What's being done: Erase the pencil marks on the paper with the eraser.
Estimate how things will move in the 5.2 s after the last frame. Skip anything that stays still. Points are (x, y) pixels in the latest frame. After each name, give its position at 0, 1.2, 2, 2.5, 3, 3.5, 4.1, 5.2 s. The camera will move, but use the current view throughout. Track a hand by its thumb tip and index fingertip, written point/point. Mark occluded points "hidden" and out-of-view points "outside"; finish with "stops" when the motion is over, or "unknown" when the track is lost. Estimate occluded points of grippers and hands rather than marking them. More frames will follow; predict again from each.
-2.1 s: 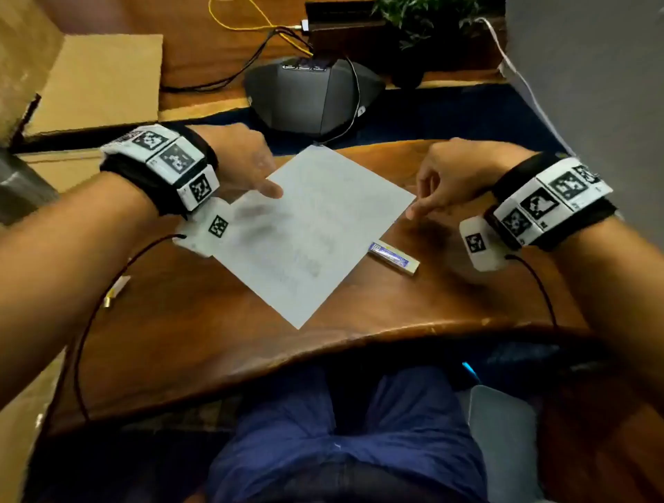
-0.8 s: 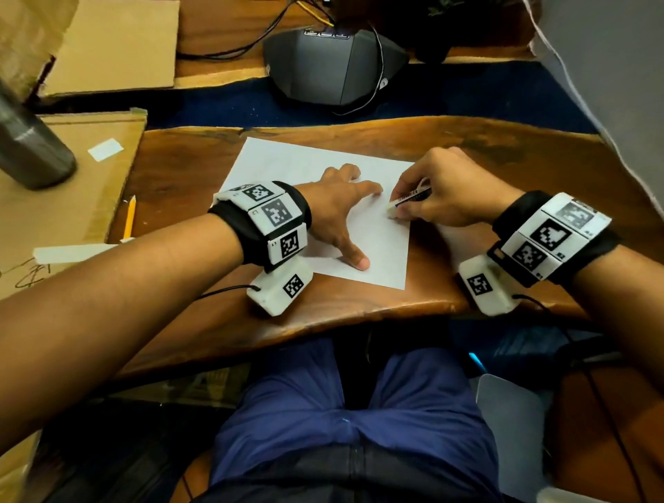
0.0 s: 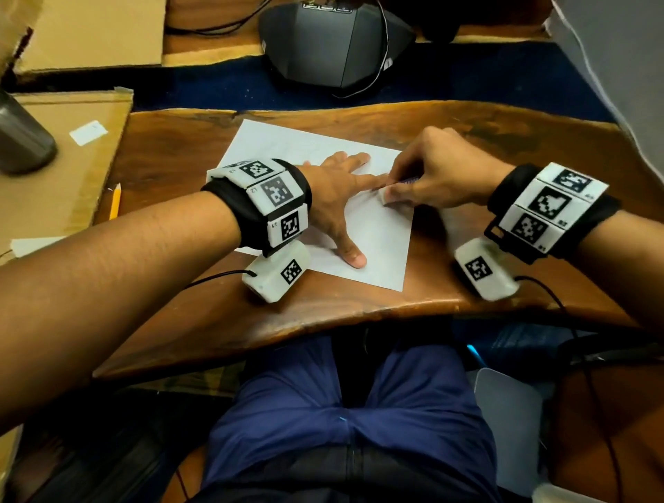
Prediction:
white eraser in a blue-printed sleeve: (393, 190) (393, 208) (402, 185) (378, 221) (392, 189) (403, 188) (406, 192) (395, 217)
right hand: (380, 195)/(386, 193) (378, 211)/(387, 210) (382, 193)/(392, 192) (363, 229)/(374, 230) (380, 196)/(387, 194) (390, 198)/(397, 192) (395, 203)/(402, 197) (385, 221)/(391, 218)

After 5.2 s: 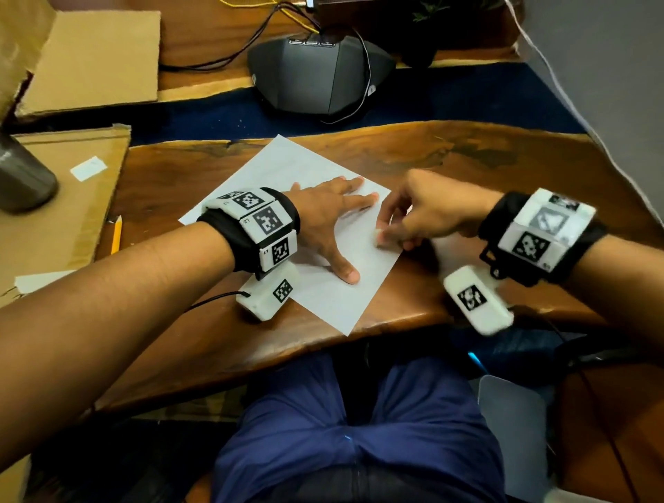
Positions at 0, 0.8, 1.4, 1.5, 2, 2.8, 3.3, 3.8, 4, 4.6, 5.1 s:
white eraser in a blue-printed sleeve: (386, 233) (379, 227) (390, 217) (371, 250) (401, 207) (395, 215) (390, 230) (382, 249) (387, 224) (401, 196) (401, 201)
left hand: (356, 278)/(374, 193) (348, 285)/(380, 200) (347, 285)/(382, 194) (347, 285)/(384, 197) (345, 284)/(381, 194) (359, 282)/(379, 212) (358, 282)/(379, 213) (358, 281)/(379, 210) (358, 280)/(378, 210) (334, 287)/(376, 202) (342, 289)/(379, 201)
right hand: (377, 238)/(383, 235) (371, 233)/(378, 229) (382, 226)/(389, 220) (369, 258)/(374, 251) (394, 214)/(400, 210) (380, 222)/(385, 218) (384, 236)/(389, 231) (376, 254)/(381, 248) (380, 230)/(384, 226) (392, 200)/(400, 200) (393, 206)/(403, 205)

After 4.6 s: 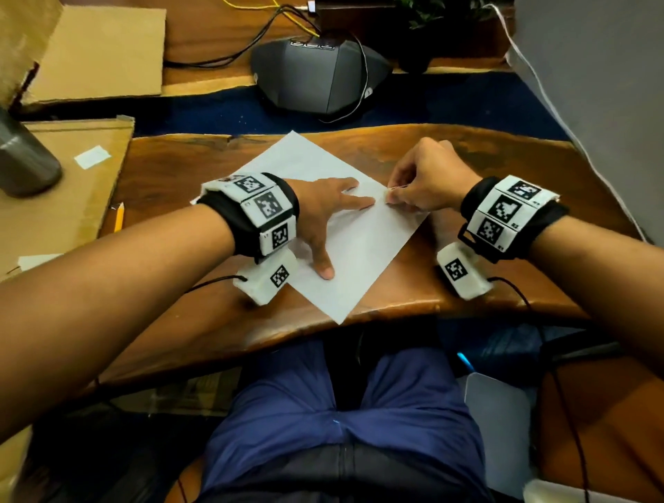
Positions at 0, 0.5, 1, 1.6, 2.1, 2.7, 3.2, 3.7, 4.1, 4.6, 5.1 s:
white sheet of paper: (310, 217) (312, 219) (311, 219) (312, 219) (311, 220) (314, 218) (330, 216) stops
white eraser in a blue-printed sleeve: (394, 193) (394, 197) (387, 218) (393, 212) (375, 250) (379, 236) (366, 223) (361, 243) (362, 241) (362, 245) (367, 217)
left hand: (327, 276)/(370, 198) (335, 278)/(373, 197) (334, 278)/(374, 198) (336, 278)/(374, 196) (335, 278)/(373, 197) (344, 275)/(370, 194) (325, 273)/(357, 194) stops
right hand: (386, 196)/(393, 197) (386, 201)/(395, 201) (382, 220)/(387, 217) (385, 217)/(392, 214) (370, 256)/(377, 250) (371, 242)/(380, 239) (359, 226)/(364, 219) (351, 248)/(356, 245) (356, 243)/(361, 236) (357, 248)/(361, 243) (362, 221)/(365, 216)

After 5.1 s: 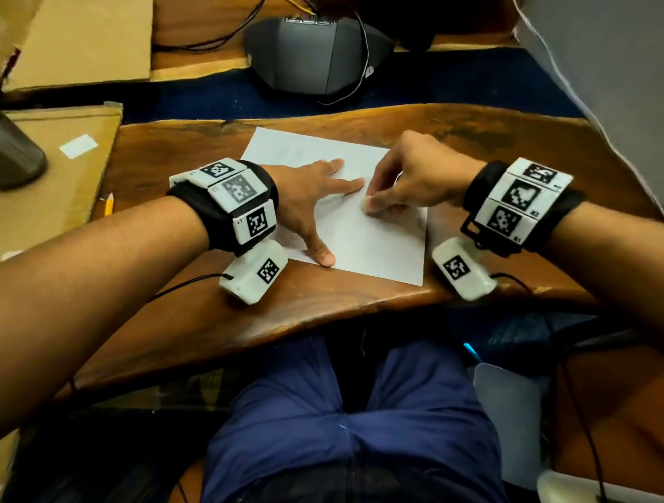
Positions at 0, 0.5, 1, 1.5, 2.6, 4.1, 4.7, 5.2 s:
white eraser in a blue-printed sleeve: (371, 202) (353, 227) (352, 221) (353, 205) (361, 187) (347, 237) (384, 181) (365, 200)
left hand: (329, 261)/(361, 177) (329, 263)/(359, 182) (329, 262)/(359, 182) (329, 262)/(357, 180) (329, 260)/(349, 167) (331, 261)/(350, 170) (334, 251)/(352, 166) (346, 240)/(355, 157)
right hand: (366, 207)/(370, 201) (350, 231)/(356, 225) (345, 225)/(351, 219) (349, 213)/(352, 205) (358, 189)/(364, 186) (341, 243)/(344, 236) (378, 184)/(383, 183) (359, 206)/(363, 202)

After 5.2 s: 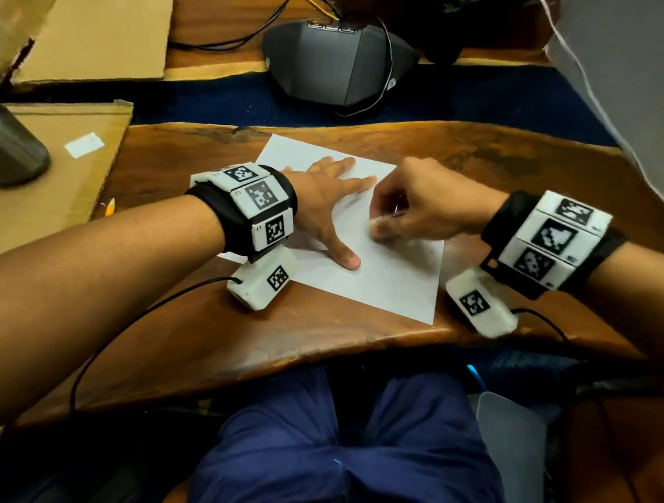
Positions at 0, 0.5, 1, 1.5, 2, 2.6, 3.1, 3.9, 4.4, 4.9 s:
white sheet of paper: (337, 218) (338, 218) (336, 239) stops
white eraser in a blue-printed sleeve: (379, 223) (391, 197) (377, 249) (384, 216) (367, 252) (431, 218) (433, 219) (408, 229) (400, 232) (433, 217)
left hand: (356, 266)/(370, 175) (357, 266)/(373, 175) (348, 288)/(377, 195) (350, 293)/(380, 198) (351, 294)/(377, 199) (349, 287)/(367, 189) (376, 345)/(414, 267) (366, 310)/(394, 209) (365, 309)/(390, 203) (358, 310)/(379, 200)
right hand: (372, 229)/(377, 226) (385, 205)/(390, 201) (372, 248)/(378, 243) (379, 221)/(385, 216) (362, 257)/(370, 252) (422, 219)/(430, 221) (423, 223)/(429, 224) (399, 232)/(404, 231) (390, 239)/(397, 237) (424, 219)/(430, 220)

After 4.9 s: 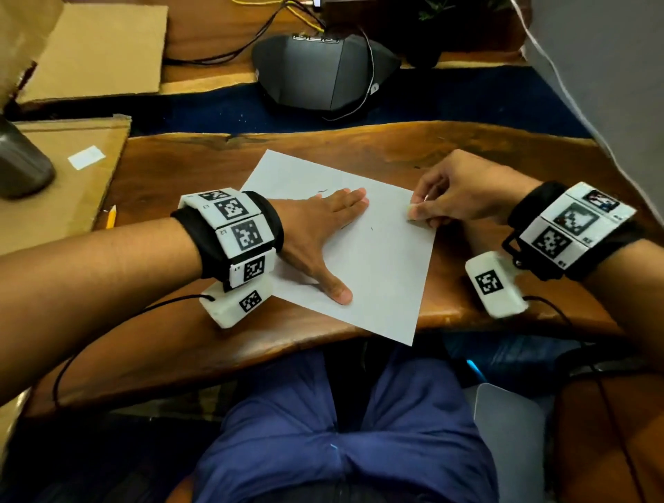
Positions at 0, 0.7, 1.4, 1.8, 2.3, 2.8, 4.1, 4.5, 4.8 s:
white sheet of paper: (327, 236) (325, 239) (312, 241) stops
white eraser in a blue-printed sleeve: (415, 209) (415, 214) (379, 203) (377, 217) (389, 195) (376, 227) (373, 206) (372, 195) (369, 195)
left hand: (347, 299)/(365, 196) (357, 270)/(353, 197) (362, 277)/(362, 191) (364, 278)/(362, 190) (367, 276)/(364, 189) stops
right hand: (407, 212)/(413, 213) (405, 218)/(414, 215) (372, 205)/(375, 206) (372, 219)/(375, 215) (384, 198)/(388, 197) (371, 228)/(373, 223) (366, 211)/(372, 209) (368, 198)/(374, 196) (364, 199)/(371, 196)

